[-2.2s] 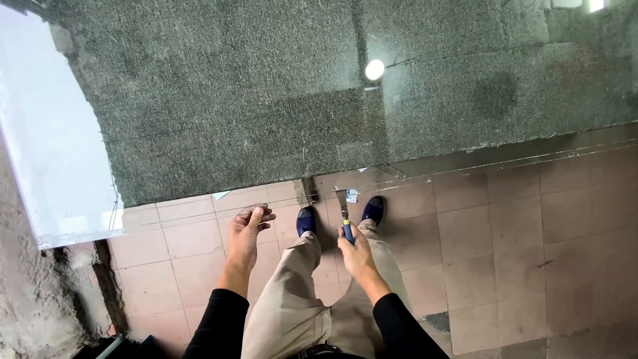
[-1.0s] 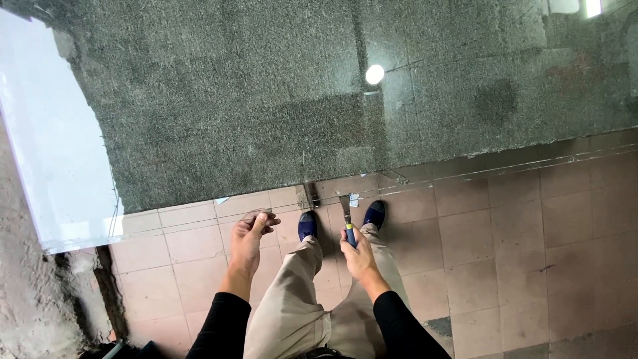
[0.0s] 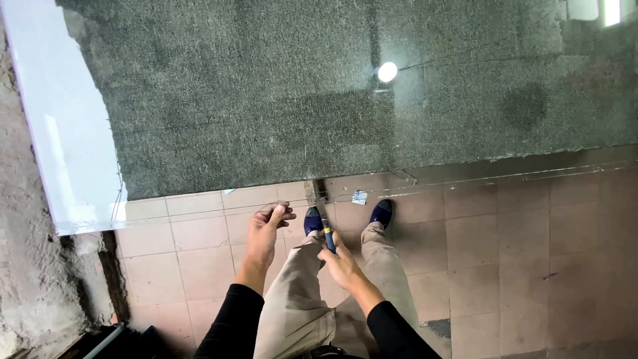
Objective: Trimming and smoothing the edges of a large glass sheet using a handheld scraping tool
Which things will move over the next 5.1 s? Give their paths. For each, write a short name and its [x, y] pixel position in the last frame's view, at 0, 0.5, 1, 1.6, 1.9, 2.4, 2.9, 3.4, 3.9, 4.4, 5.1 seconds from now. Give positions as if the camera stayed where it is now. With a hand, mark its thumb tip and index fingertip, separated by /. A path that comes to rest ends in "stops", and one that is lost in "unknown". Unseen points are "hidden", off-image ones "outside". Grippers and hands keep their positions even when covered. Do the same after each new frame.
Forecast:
pliers with blue and yellow handles: [327, 228] [322, 228] [323, 227] [322, 227] [323, 226] [319, 231] [287, 230] stops
left hand: [283, 206]/[288, 204] [283, 207]/[289, 205] [284, 206]/[289, 205] [282, 205]/[288, 205] [283, 205]/[288, 203] [233, 225]/[235, 217] [208, 218]/[216, 215] stops
right hand: [319, 253]/[322, 245] [320, 247]/[321, 243] [320, 246]/[320, 243] [318, 253]/[320, 250] [319, 246]/[320, 240] [312, 249]/[313, 238] [278, 255]/[280, 246] [279, 252]/[281, 248] [281, 250]/[282, 247] stops

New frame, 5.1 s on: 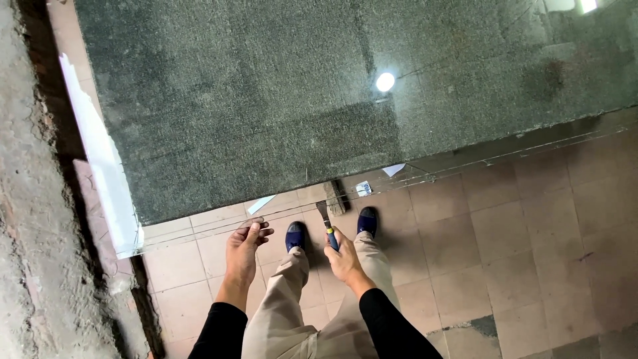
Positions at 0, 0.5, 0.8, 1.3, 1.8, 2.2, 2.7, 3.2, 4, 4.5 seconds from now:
pliers with blue and yellow handles: [329, 228] [345, 228] [445, 217] [477, 193] [466, 198] [460, 199] [459, 198] [514, 188] [531, 180] [523, 181]
left hand: [257, 223]/[262, 220] [262, 226]/[264, 220] [305, 222]/[306, 216] [352, 203]/[350, 198] [350, 202]/[351, 201] [349, 202]/[349, 201] [349, 202]/[350, 201] [348, 207]/[347, 204] [346, 244]/[347, 243] [347, 238]/[348, 237]
right hand: [326, 245]/[328, 242] [349, 254]/[349, 248] [446, 237]/[432, 213] [473, 214]/[465, 200] [464, 217]/[458, 212] [453, 215]/[453, 215] [455, 214]/[453, 211] [508, 203]/[497, 196] [524, 199]/[524, 197] [519, 201]/[516, 196]

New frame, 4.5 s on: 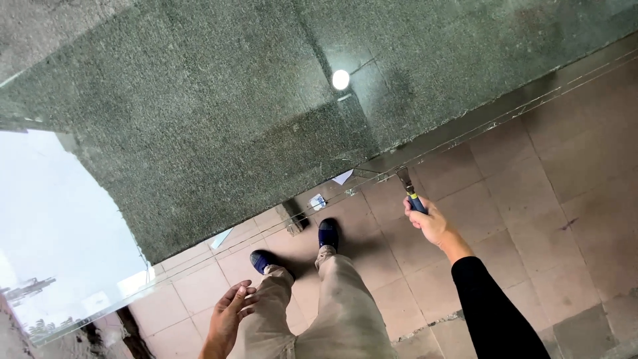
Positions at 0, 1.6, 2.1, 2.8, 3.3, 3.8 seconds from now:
pliers with blue and yellow handles: [413, 194] hidden hidden [613, 108] [624, 84] [617, 85]

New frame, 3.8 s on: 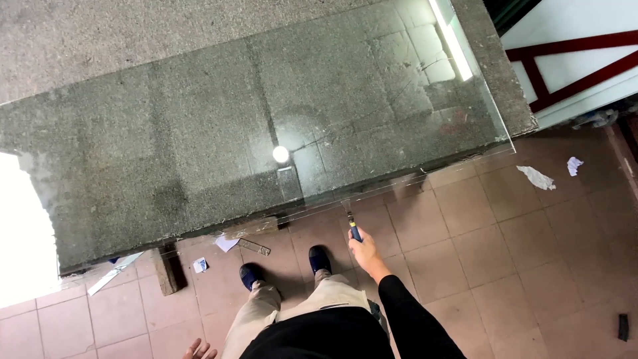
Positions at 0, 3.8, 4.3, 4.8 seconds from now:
pliers with blue and yellow handles: [353, 223] hidden [164, 325] [18, 345]

